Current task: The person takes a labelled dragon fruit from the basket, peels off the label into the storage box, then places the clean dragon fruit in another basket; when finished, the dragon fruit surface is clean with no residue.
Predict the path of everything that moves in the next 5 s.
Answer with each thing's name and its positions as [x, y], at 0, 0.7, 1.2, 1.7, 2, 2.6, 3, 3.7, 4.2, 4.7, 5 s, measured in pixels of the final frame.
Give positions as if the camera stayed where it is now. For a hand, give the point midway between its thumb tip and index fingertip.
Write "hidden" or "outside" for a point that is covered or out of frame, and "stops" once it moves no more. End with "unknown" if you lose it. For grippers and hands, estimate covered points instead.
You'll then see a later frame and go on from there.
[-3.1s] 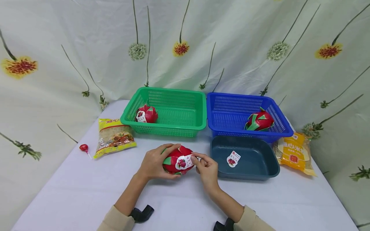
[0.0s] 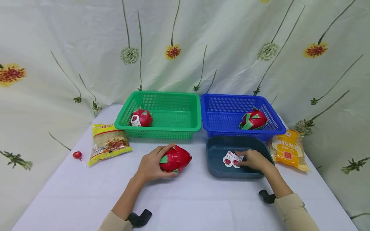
red dragon fruit: [175, 159] [175, 159] [175, 158] [175, 159] [175, 158] [204, 115] [230, 89] [230, 108] [226, 118] [227, 118] [230, 118]
left hand: [168, 158] [168, 158] [168, 158] [168, 158] [168, 158] [196, 115] [221, 89] [222, 100] [223, 110] [221, 113] [224, 113]
right hand: [228, 158] [228, 157] [251, 135] [273, 125] stops

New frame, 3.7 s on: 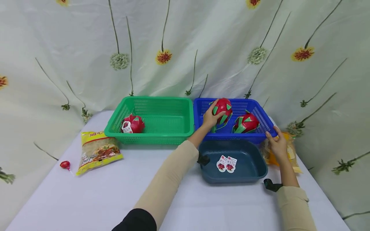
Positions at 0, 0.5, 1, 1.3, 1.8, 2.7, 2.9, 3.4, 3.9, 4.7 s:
red dragon fruit: [222, 112] [219, 122] [220, 122] [223, 122] [225, 119] stops
left hand: [214, 104] [216, 114] [213, 117] [216, 117] [220, 115] [179, 95] [137, 103] [111, 130] stops
right hand: [263, 129] [263, 129] [263, 128] [262, 128] [263, 128] [264, 129] [261, 129] [216, 118] [142, 108] [125, 121]

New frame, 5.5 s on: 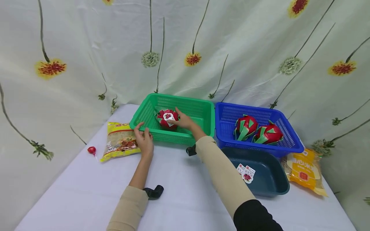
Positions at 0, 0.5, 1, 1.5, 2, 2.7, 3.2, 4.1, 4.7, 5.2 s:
red dragon fruit with long green tips: [168, 119] [165, 118] [172, 110] [198, 112] [201, 174] [187, 172] [185, 167] [185, 167] [185, 164] [183, 166]
white and red fruit label: [169, 118] [169, 118] [176, 111] [204, 117] [208, 180] [193, 178] [192, 172] [192, 172] [192, 166] [189, 168]
left hand: [138, 125] [137, 125] [138, 125] [138, 124] [138, 123] [137, 123] [137, 123] [138, 123] [151, 127] [176, 163]
right hand: [165, 114] [162, 115] [168, 107] [196, 111] [198, 171] [184, 171] [184, 167] stops

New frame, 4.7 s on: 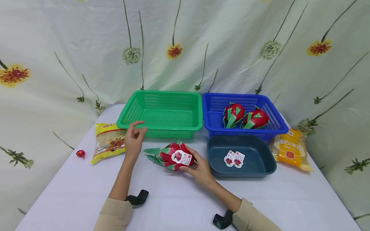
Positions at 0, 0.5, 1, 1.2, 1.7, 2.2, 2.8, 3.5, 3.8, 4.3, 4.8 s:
white and red fruit label: [182, 158] [179, 160] [178, 159] [177, 157] [179, 158] [179, 158] [213, 151] [236, 161] stops
left hand: [139, 124] [166, 156] stops
right hand: [176, 156] [174, 158] [175, 155] [180, 151] [181, 152] [181, 154] [214, 145] [228, 152] [226, 153] stops

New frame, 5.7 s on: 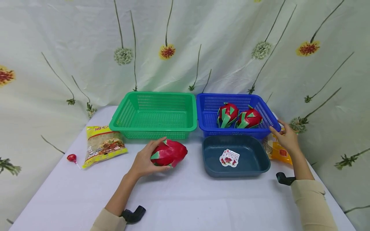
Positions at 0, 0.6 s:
red dragon fruit with long green tips: [169, 153] [204, 114]
left hand: [161, 152] [196, 113]

